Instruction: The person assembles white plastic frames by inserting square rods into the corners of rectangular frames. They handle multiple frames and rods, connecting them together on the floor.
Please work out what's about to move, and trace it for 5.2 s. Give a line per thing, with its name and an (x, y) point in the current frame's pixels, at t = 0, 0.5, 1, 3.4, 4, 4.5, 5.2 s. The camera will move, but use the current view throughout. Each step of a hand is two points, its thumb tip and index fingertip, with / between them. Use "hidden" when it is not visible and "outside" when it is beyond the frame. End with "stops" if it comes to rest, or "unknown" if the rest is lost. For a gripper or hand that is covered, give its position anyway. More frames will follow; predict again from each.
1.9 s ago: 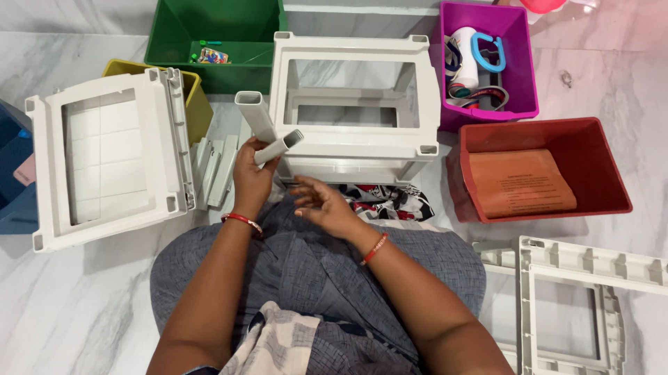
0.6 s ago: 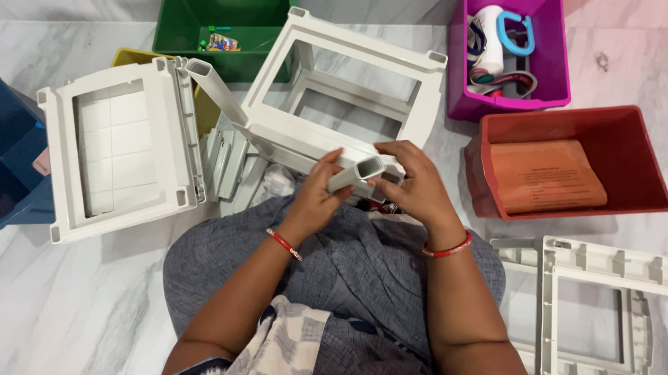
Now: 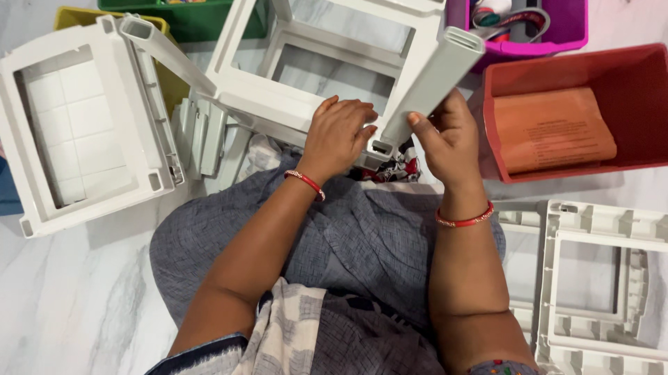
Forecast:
white plastic rack frame assembly: (326, 63) (323, 72) (326, 72) (282, 93) (291, 83) (287, 79) (310, 54)
white square plastic rod: (430, 89) (403, 98) (397, 115) hidden (386, 124) stops
left hand: (374, 126)/(372, 115) (373, 123)/(373, 116) (373, 124)/(374, 116) (411, 145)/(406, 122) (407, 140)/(400, 110) (409, 136)/(388, 107) (396, 144)/(380, 120)
right hand: (413, 114)/(422, 95) (392, 123)/(403, 111) (386, 142)/(392, 113) unknown

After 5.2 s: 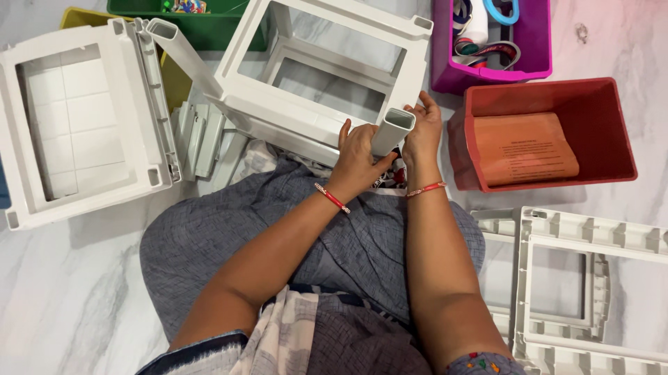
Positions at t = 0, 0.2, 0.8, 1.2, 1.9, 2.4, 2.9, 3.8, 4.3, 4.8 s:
white plastic rack frame assembly: (324, 68) (324, 66) (352, 58) (319, 80) (319, 80) (319, 80) (319, 80) (319, 80) (387, 55) (389, 55)
white square plastic rod: (391, 132) (388, 128) (265, 59) (261, 77) stops
white square plastic rod: (227, 161) (227, 161) (227, 161) (227, 161) (227, 161) (227, 161) (232, 150) (262, 170) (420, 108) (464, 80)
left hand: (395, 156)/(381, 133) (391, 155)/(380, 131) (288, 101)/(268, 73) (288, 131)/(257, 115) outside (314, 341)/(336, 333) (241, 164)/(238, 156) (280, 176)/(275, 162) (430, 129)/(436, 92) (459, 109)/(462, 73)
right hand: (408, 106)/(419, 94) (414, 107)/(423, 93) (355, 130)/(357, 124) (315, 160)/(316, 155) (302, 199)/(307, 176) (308, 194)/(310, 170) (315, 197)/(319, 175) (296, 205)/(289, 177) (422, 127)/(432, 103) (443, 114)/(451, 90)

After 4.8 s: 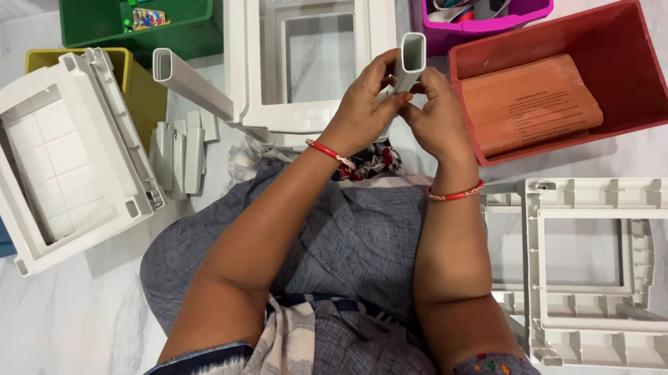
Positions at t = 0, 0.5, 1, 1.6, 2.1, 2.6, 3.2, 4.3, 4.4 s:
white plastic rack frame assembly: (311, 54) (313, 57) (316, 57) (300, 86) (299, 90) (314, 86) (307, 93) (286, 102) (287, 102)
white square plastic rod: (409, 63) (402, 61) (407, 64) hidden hidden (222, 116) stops
left hand: (410, 97)/(406, 55) (404, 97)/(399, 58) (394, 100)/(390, 53) (490, 59)/(452, 63) (502, 76)/(456, 69) (375, 127)/(341, 86) (362, 154)/(346, 112) (345, 177)/(326, 164) (341, 183)/(318, 160)
right hand: (396, 104)/(399, 75) (412, 95)/(417, 63) (387, 100)/(400, 62) (388, 103)/(397, 79) (398, 92)/(400, 82) (418, 89)/(415, 75) (403, 88)/(400, 89) (351, 112)/(359, 90) (352, 111)/(360, 88)

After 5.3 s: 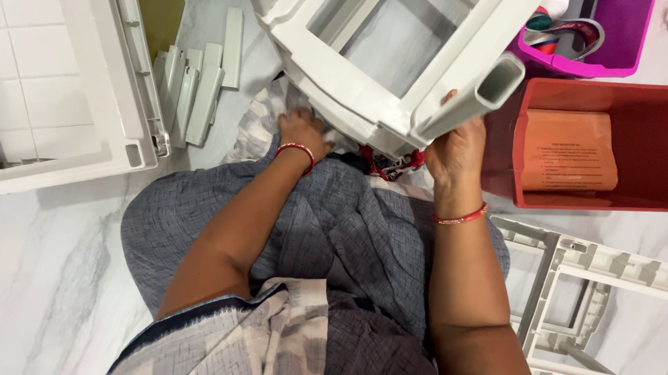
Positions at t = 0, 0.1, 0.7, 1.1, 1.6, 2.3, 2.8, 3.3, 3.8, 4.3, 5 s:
white plastic rack frame assembly: (386, 47) (389, 47) (398, 46) (382, 45) (381, 49) (395, 38) (405, 22) (400, 12) (424, 32) (413, 34) (407, 39)
white square plastic rod: (204, 105) (204, 105) (204, 105) (204, 105) (204, 105) (204, 105) (204, 105) (232, 73) (247, 85) (293, 147) (411, 137)
left hand: (332, 147)/(317, 125) (328, 142)/(309, 108) (338, 169)/(329, 145) (336, 173)/(337, 165) (394, 179)/(398, 174) (368, 179)/(359, 170) (275, 97)/(258, 80) (232, 96)/(217, 78) (265, 102)/(241, 77) (307, 154)/(289, 126) (401, 134)/(385, 83)
right hand: (452, 98)/(454, 83) (456, 95)/(453, 85) (459, 89)/(454, 77) (439, 88)/(432, 75) (450, 79)/(443, 69) (437, 96)/(421, 84) (395, 114)/(398, 96) (392, 115)/(397, 99) (340, 130)/(343, 103) (520, 100)/(553, 82) (467, 133)/(494, 103)

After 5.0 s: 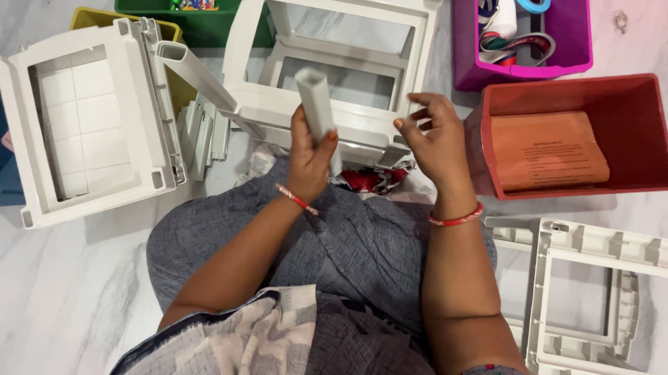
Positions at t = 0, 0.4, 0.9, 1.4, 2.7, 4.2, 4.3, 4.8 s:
white plastic rack frame assembly: (329, 68) (334, 70) (337, 71) (341, 68) (329, 75) (346, 93) stops
white square plastic rod: (318, 117) (436, 87) (433, 103) (435, 118) hidden (461, 97) stops
left hand: (336, 132)/(318, 99) (433, 113)/(427, 82) (434, 125)/(433, 104) (434, 138)/(430, 115) (530, 133)/(524, 32) (340, 207)/(335, 185) (339, 209)/(334, 188) (337, 227)/(328, 218)
right hand: (394, 126)/(408, 100) (415, 133)/(420, 118) (419, 145)/(421, 124) (427, 144)/(434, 120) (412, 139)/(419, 108) (386, 198)/(395, 189) (384, 197)/(394, 190) (392, 200)/(403, 196)

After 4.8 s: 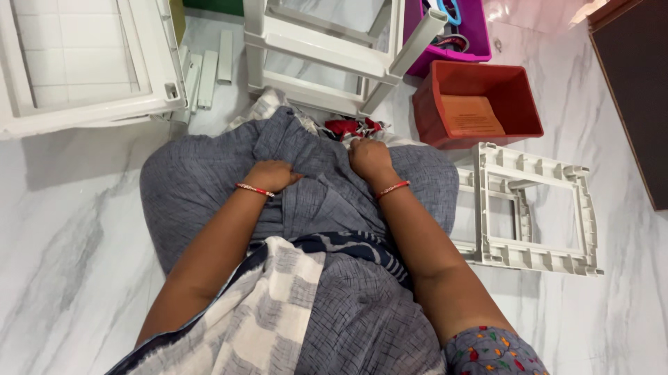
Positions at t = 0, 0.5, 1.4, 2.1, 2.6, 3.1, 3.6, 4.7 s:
left hand: (301, 177)/(287, 174) (295, 186)/(281, 188) (292, 171)/(282, 162) (288, 146)/(279, 136) (318, 159)/(323, 147) (317, 218)/(351, 210) (353, 230)/(387, 210) (118, 125)/(104, 100)
right hand: (350, 149)/(357, 148) (350, 155)/(353, 154) (326, 175)/(321, 168) (331, 167)/(322, 162) (333, 165)/(327, 162) (328, 166)/(329, 164) (327, 163)/(328, 161) (297, 165)/(295, 159)

